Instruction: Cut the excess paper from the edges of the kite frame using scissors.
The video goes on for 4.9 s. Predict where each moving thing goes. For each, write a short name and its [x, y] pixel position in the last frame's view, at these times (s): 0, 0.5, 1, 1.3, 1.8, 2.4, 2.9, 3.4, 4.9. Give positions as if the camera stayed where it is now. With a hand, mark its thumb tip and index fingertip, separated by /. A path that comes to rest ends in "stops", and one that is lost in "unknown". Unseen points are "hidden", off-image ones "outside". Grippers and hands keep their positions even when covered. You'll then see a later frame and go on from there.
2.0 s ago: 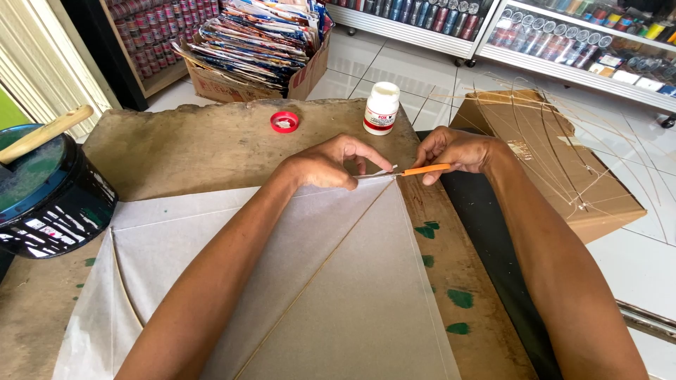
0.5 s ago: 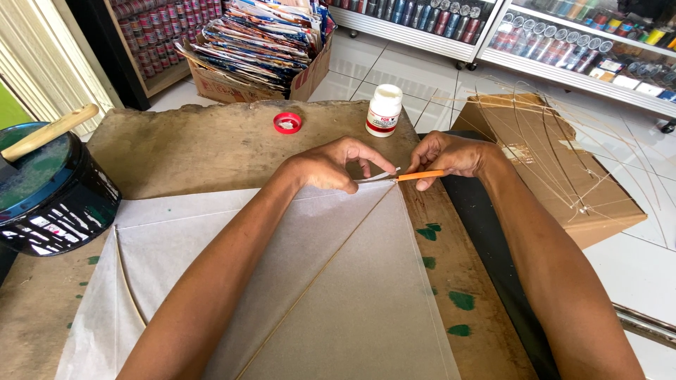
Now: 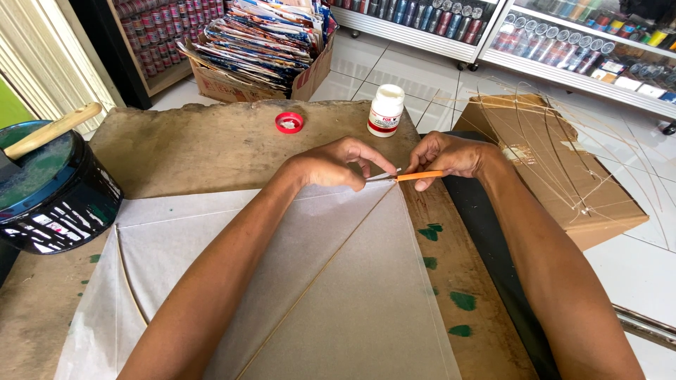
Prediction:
orange-handled scissors: [406, 176] [403, 177] [400, 178] [400, 178] [397, 179] [393, 180] [394, 181] [398, 181] [400, 182]
left hand: [360, 187]/[397, 170] [361, 180]/[394, 170] [361, 181]/[394, 172] [361, 183]/[394, 172] [363, 184]/[395, 173] [364, 183]/[398, 172] [372, 163]/[381, 162] [343, 161]/[345, 158] [341, 196]/[366, 178]
right hand: [419, 192]/[405, 177] [417, 195]/[403, 179] [413, 194]/[399, 179] [411, 195]/[399, 180] [409, 197]/[395, 181] [405, 197]/[395, 180] [406, 197]/[394, 179] [410, 200]/[398, 179] [413, 201]/[399, 182]

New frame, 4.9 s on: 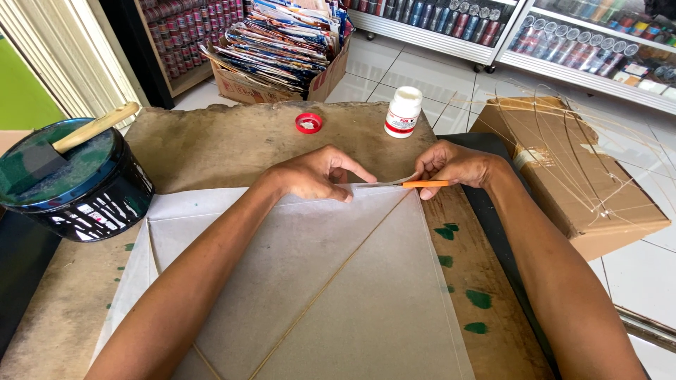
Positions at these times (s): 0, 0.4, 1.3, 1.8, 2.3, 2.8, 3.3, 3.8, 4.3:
right hand: [422, 203]/[408, 184] [421, 204]/[408, 186] [420, 202]/[409, 186] [419, 204]/[408, 186] [417, 202]/[405, 184] [417, 202]/[405, 184] [416, 202]/[404, 183] [416, 200]/[405, 183] [415, 204]/[396, 177]

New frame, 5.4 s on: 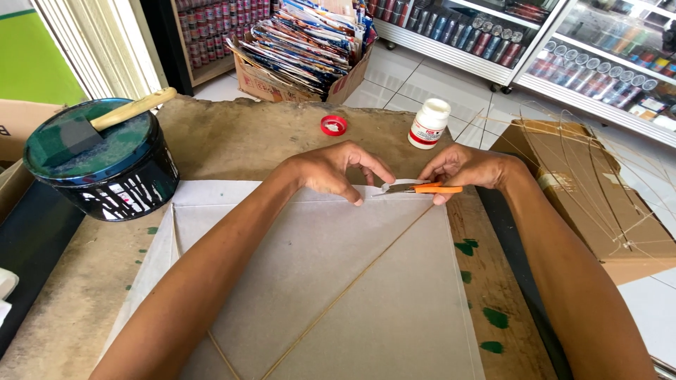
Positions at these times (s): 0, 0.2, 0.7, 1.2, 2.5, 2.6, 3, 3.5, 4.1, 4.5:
right hand: [437, 209]/[415, 186] [435, 210]/[415, 187] [434, 209]/[415, 188] [431, 211]/[415, 190] [426, 211]/[408, 190] [423, 212]/[409, 193] [423, 211]/[409, 192] [423, 210]/[407, 189] [437, 206]/[421, 184] [434, 207]/[418, 185]

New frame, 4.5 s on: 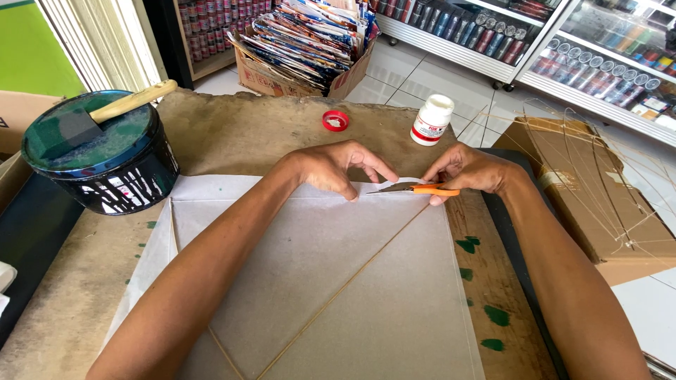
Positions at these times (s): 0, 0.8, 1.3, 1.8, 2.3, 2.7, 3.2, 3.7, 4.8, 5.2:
left hand: [354, 198]/[396, 180] [361, 196]/[383, 186] stops

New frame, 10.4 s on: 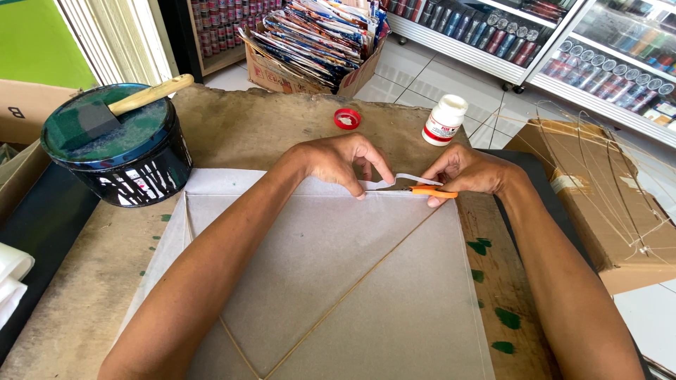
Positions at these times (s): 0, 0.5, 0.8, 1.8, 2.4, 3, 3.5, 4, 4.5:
left hand: [361, 197]/[394, 182] [361, 197]/[394, 182] [360, 198]/[393, 182] [360, 197]/[394, 182] [361, 197]/[394, 182] [361, 197]/[394, 180] [362, 197]/[395, 182] [368, 192]/[390, 177] [349, 198]/[365, 177]

